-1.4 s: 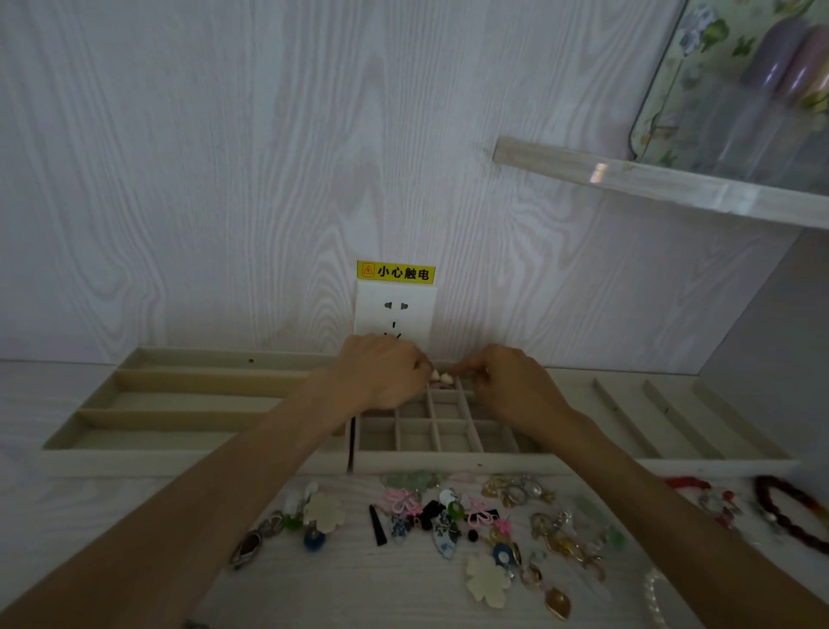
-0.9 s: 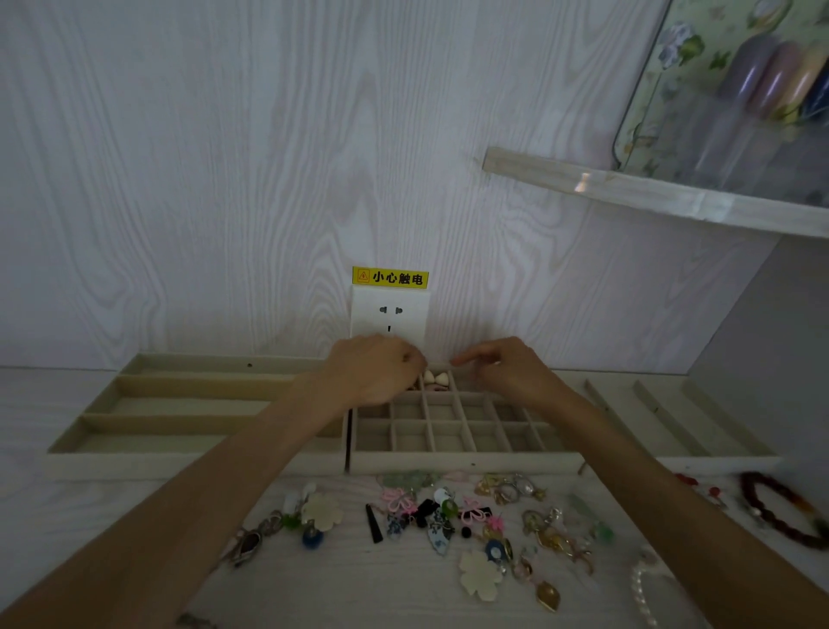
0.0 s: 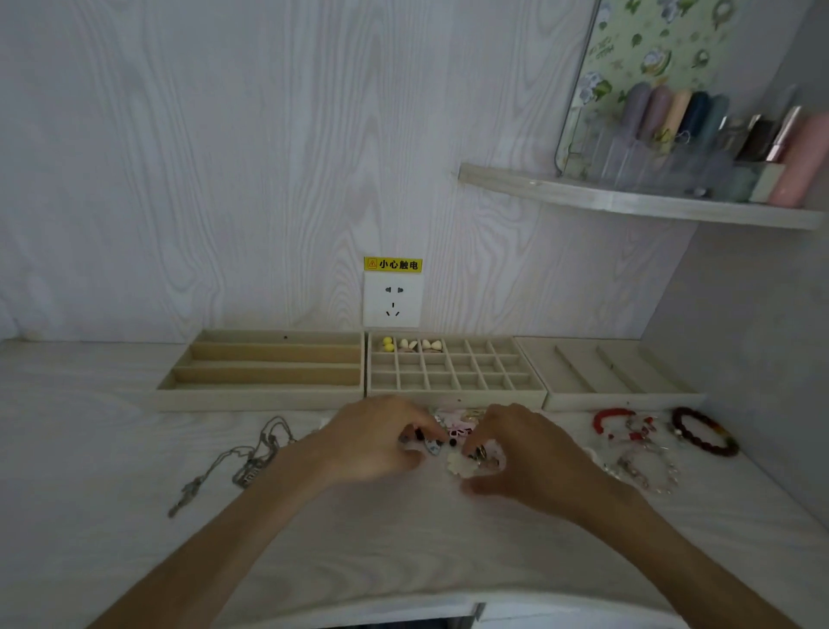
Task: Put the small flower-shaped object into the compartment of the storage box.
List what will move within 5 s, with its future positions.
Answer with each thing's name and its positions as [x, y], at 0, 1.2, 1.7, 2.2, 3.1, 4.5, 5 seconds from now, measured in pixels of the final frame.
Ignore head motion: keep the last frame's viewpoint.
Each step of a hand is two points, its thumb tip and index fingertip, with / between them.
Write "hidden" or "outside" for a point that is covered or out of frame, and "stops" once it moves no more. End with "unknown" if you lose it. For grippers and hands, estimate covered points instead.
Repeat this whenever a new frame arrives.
white flower earring with blue bead: [462, 463] [465, 338] [456, 349] stops
white flower earring with blue bead: [346, 440] [346, 440] [346, 440] [346, 440] [355, 431] [480, 344] [455, 335]
left hand: [424, 451]/[455, 431] [451, 322]/[456, 315] [449, 327]/[456, 326] [450, 328]/[454, 322] [306, 415]/[328, 403] [495, 329]/[493, 332] [473, 343]/[461, 329]
right hand: [456, 478]/[455, 445] [475, 338]/[472, 343] [461, 352]/[480, 360] [483, 344]/[454, 344] [347, 440]/[342, 411] [487, 309]/[486, 306] [474, 313]/[477, 320]

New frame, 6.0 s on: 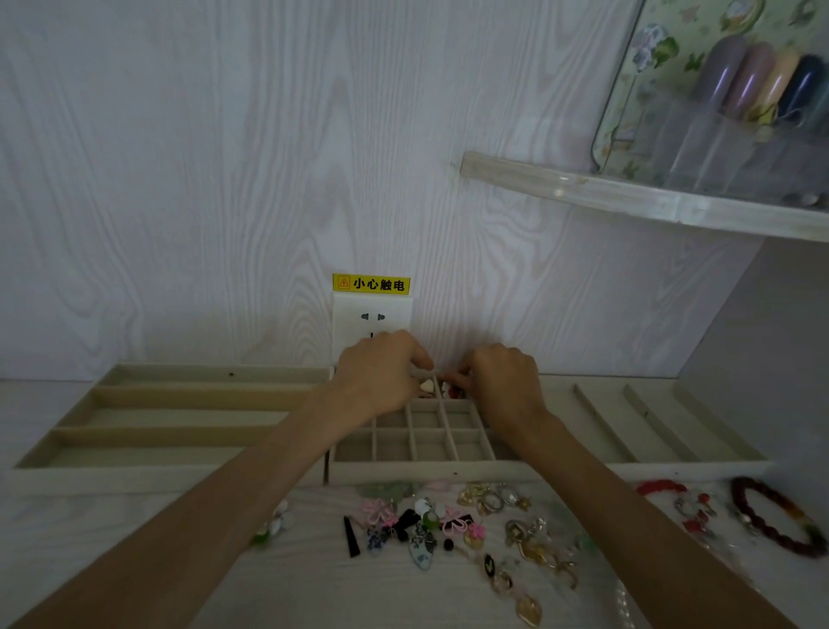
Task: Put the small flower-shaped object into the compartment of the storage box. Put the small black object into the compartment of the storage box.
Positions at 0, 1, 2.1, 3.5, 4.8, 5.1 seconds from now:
black square earring: [408, 517] [408, 517] [408, 517] [522, 497] [353, 411] [351, 416]
left hand: [409, 375]/[435, 355] [440, 379]/[451, 374] [441, 378]/[462, 367] [529, 509]/[543, 534] [275, 406]/[282, 393] [277, 408]/[289, 397]
right hand: [442, 361]/[464, 381] [472, 351]/[483, 393] [492, 346]/[467, 371] [543, 515]/[523, 533] [348, 404]/[354, 399] [345, 405]/[348, 402]

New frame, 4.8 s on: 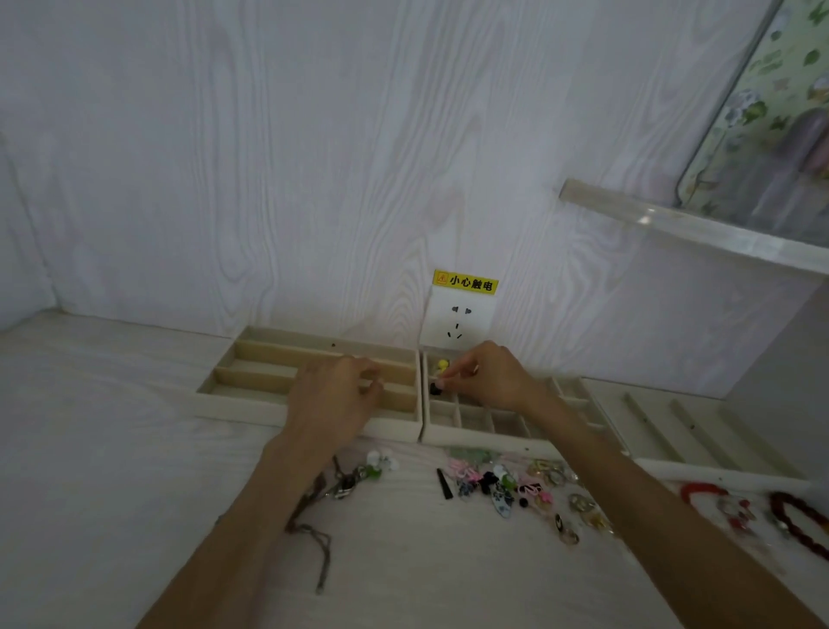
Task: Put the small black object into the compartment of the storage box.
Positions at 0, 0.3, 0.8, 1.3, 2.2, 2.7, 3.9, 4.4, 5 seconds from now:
pink bow earring: [530, 489] [530, 489] [530, 489] [530, 489] [530, 489] [538, 459] [513, 476] stops
left hand: [381, 373]/[383, 364] [382, 375]/[388, 368] [396, 366]/[407, 351] [523, 485]/[551, 473] [470, 467]/[503, 454] [546, 462]/[553, 459] [530, 480]/[536, 479] [536, 473]/[548, 461] [576, 515]/[592, 491]
right hand: [435, 380]/[437, 378] [432, 381]/[431, 380] [494, 363]/[488, 364] [584, 498]/[565, 471] [522, 488]/[520, 482] [552, 446]/[532, 446] [607, 504]/[588, 493] [599, 522]/[577, 507] [611, 493]/[591, 481]

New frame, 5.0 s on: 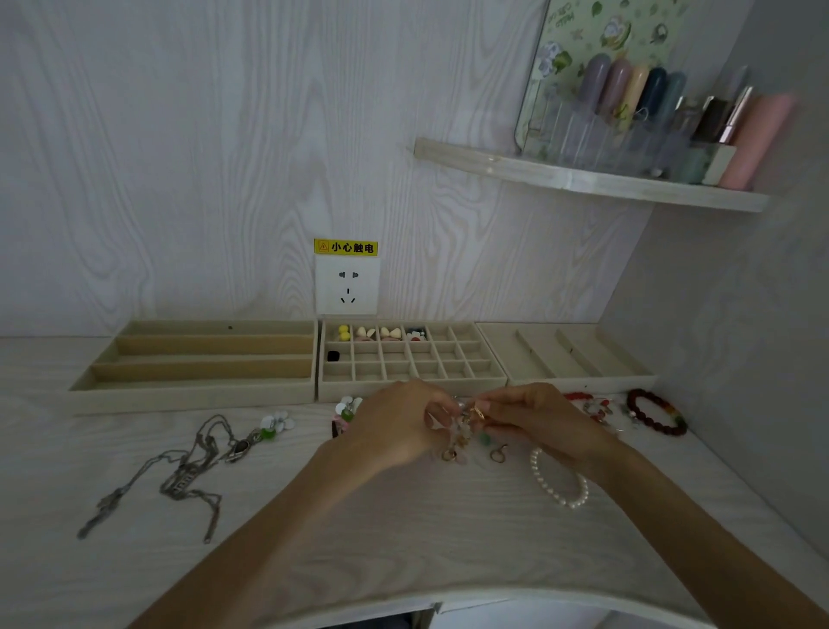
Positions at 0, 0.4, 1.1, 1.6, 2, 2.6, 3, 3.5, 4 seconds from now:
black square earring: [477, 412] hidden hidden [412, 360] [355, 318] [345, 345] [343, 349] [343, 356] [340, 357]
left hand: [452, 434]/[467, 413] [459, 424]/[468, 417] [435, 412]/[447, 412] [407, 361]/[413, 343] [352, 325]/[357, 316] [350, 334]/[348, 328] [335, 331]/[340, 321] [337, 335]/[342, 336] [333, 341]/[336, 337]
right hand: [479, 410]/[467, 405] [508, 408]/[494, 405] [466, 399]/[438, 391] [418, 357]/[397, 359] [353, 319]/[350, 314] [343, 336]/[345, 331] [342, 343]/[342, 340] [341, 346]/[338, 345] [349, 339]/[332, 358]

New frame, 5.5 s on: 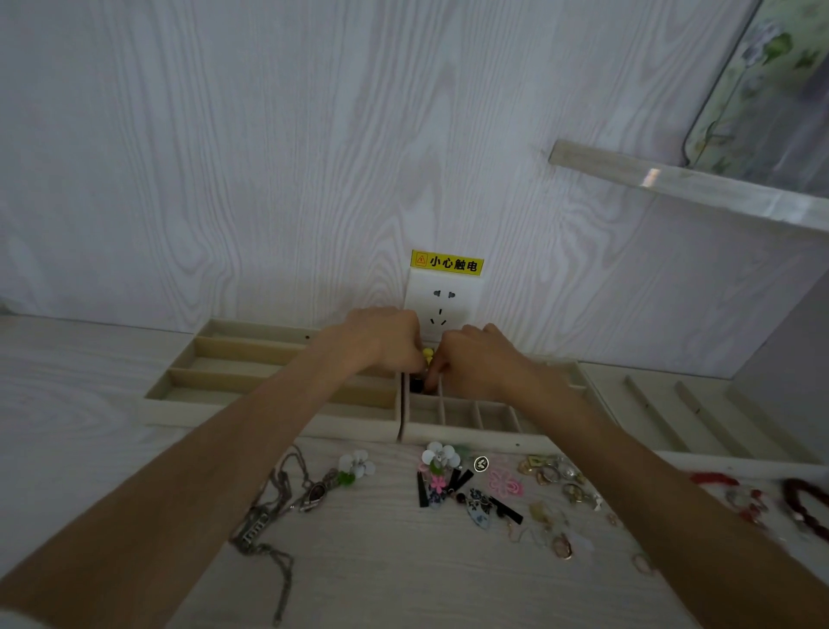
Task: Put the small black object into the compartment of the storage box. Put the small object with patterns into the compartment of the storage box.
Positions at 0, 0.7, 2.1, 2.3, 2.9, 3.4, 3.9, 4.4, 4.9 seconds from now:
round black earring with gold pattern: [481, 463] [481, 463] [481, 463] [481, 463] [481, 463] [481, 463] [480, 462] [498, 429] [462, 361]
left hand: [421, 359]/[412, 363] [422, 367]/[418, 374] [425, 365]/[409, 357] [419, 370]/[409, 360] [426, 368]/[411, 363] [418, 346]/[419, 351] [489, 440]/[493, 434] [508, 430]/[508, 422] [472, 355]/[473, 353]
right hand: [431, 369]/[422, 381] [434, 365]/[423, 380] [421, 367]/[424, 360] [421, 365]/[429, 353] [429, 371]/[431, 370] [499, 378]/[481, 379] [487, 460]/[467, 448] [611, 525]/[594, 516] [531, 497]/[528, 495]

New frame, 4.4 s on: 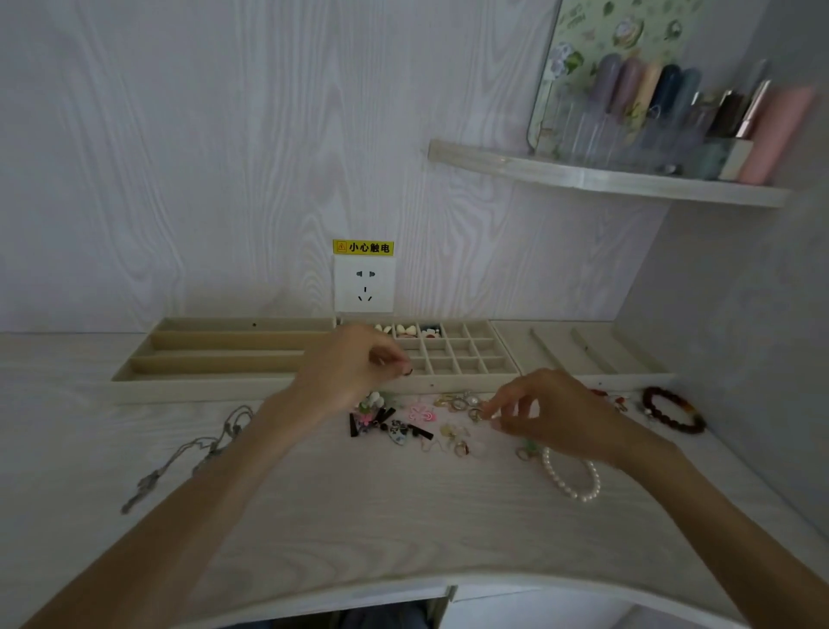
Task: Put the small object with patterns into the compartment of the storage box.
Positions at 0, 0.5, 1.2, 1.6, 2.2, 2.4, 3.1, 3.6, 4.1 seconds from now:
round black earring with gold pattern: [407, 370] [375, 321] [377, 352] stops
round black earring with gold pattern: hidden hidden [446, 345] [412, 320] [391, 314] [392, 302] [388, 348] stops
left hand: [411, 367]/[413, 362] [381, 315]/[384, 314] [387, 319]/[388, 320] [413, 322]/[423, 314] [390, 314]/[398, 311] [392, 305]/[398, 300] [375, 336]/[377, 329] [376, 338]/[367, 333] [382, 330]/[377, 337]
right hand: [489, 424]/[475, 418] [437, 418]/[437, 418] [450, 340]/[435, 345] [404, 327]/[395, 339] [398, 309]/[393, 307] [389, 303]/[391, 303] [386, 340]/[386, 340] [392, 335]/[385, 341] [394, 333]/[372, 352]

